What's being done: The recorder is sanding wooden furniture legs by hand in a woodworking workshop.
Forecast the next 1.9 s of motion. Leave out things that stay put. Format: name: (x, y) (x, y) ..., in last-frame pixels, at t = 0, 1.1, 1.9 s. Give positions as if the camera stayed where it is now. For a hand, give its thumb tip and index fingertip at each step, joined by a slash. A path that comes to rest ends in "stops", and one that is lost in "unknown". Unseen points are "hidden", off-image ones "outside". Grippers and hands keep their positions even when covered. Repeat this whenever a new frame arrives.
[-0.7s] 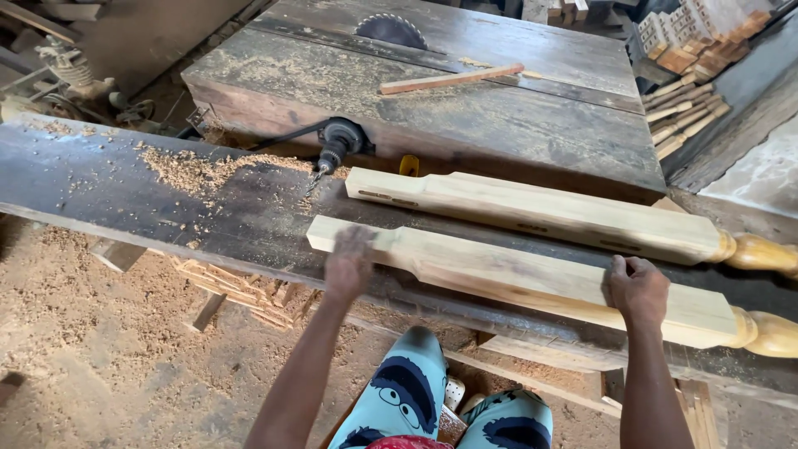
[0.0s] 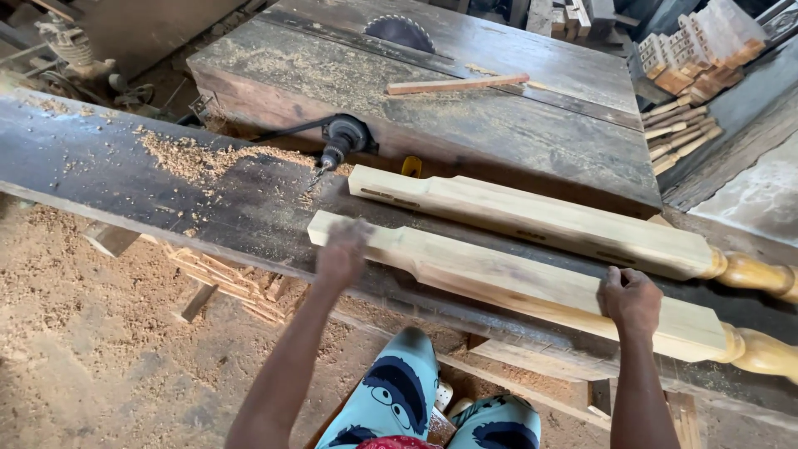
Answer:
small piece of sandpaper: (353, 228) (399, 237) (366, 237)
left hand: (360, 233)/(365, 227) (403, 242)/(404, 231) (378, 246)/(372, 231)

